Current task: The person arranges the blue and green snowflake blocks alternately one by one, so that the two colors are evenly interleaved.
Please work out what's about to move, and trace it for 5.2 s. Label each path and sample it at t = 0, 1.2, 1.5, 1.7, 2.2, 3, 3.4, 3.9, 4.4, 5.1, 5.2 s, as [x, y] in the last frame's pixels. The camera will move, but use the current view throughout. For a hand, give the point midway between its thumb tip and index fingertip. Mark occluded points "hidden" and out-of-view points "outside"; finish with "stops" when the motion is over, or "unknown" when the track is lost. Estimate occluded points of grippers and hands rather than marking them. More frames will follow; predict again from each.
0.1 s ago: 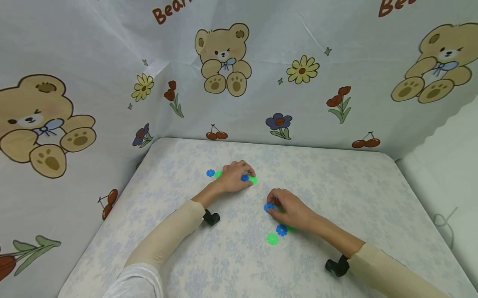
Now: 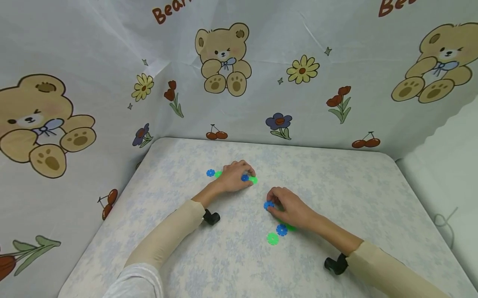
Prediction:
blue snowflake block: [269, 204] [264, 187] [263, 184] stops
green snowflake block: [273, 238] [273, 238] [273, 238] [273, 238] [273, 238] [273, 238] [273, 238] [273, 238] [271, 232] [270, 216] [270, 213]
left hand: [257, 180] [257, 180] [257, 180] [257, 180] [257, 180] [257, 181] [260, 182] [268, 182] stops
right hand: [271, 207] [266, 188] [265, 185] [264, 183] [264, 182] [272, 189] [281, 214] [275, 240] [274, 235] [272, 219] [272, 215]

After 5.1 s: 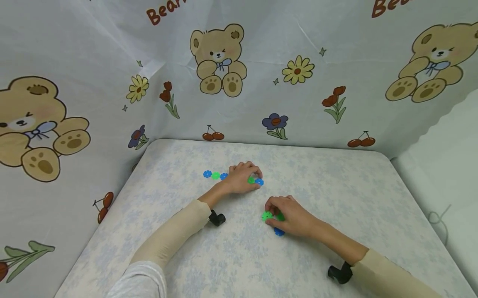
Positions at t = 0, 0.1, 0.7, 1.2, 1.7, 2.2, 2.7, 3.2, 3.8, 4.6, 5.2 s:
green snowflake block: [267, 216] [268, 213] [269, 201] [269, 191] [268, 185] stops
blue snowflake block: [279, 231] [279, 231] [279, 231] [279, 231] [279, 231] [279, 231] [279, 231] [279, 230] [277, 227] [273, 213] [278, 201]
right hand: [270, 219] [270, 216] [272, 203] [272, 193] [272, 186] [271, 183] [274, 189] [281, 227] [280, 229] [275, 214] [280, 202]

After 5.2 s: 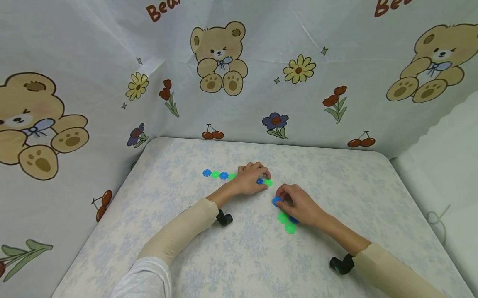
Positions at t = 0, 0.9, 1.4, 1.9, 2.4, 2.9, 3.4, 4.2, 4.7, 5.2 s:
blue snowflake block: [277, 200] [277, 186] stops
green snowflake block: [283, 218] [283, 218] [283, 218] [283, 218] [283, 218] [283, 218] [283, 217] [286, 197] [287, 188] [286, 185]
left hand: [272, 183] [272, 183] [272, 183] [273, 184] [273, 184] [282, 185] stops
right hand: [279, 201] [281, 186] [280, 183] [280, 186] [285, 204] [284, 219] [284, 217] [289, 199] [290, 189] [290, 186]

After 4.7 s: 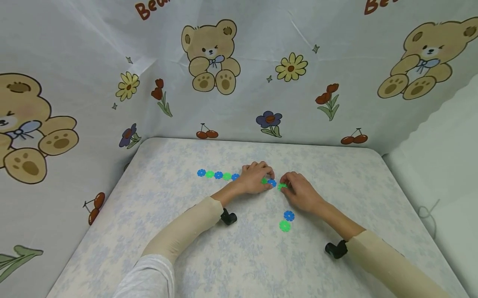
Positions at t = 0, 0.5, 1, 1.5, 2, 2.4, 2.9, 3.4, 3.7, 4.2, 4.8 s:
blue snowflake block: [289, 216] [289, 216] [289, 216] [289, 216] [289, 216] [290, 216] [290, 213] [291, 205] [292, 200] [292, 192] [291, 185]
left hand: [276, 183] [276, 184] [276, 184] [276, 183] [282, 183] [287, 185] stops
right hand: [285, 187] [284, 184] [285, 185] [288, 189] [292, 216] [292, 216] [294, 214] [294, 205] [294, 201] [295, 193] [294, 186]

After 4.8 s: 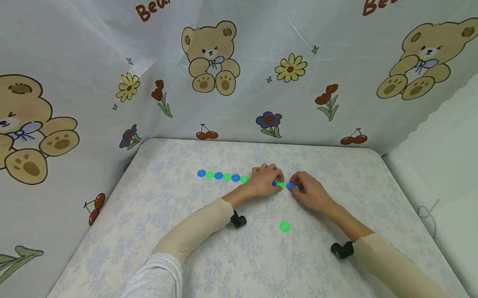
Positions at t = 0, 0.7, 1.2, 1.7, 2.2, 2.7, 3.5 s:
green snowflake block: [285, 226] [285, 226] [285, 226] [285, 225] [292, 219] [299, 204] [301, 189]
right hand: [294, 186] [293, 186] [289, 215] [288, 227] [295, 221] [302, 206] [305, 191]

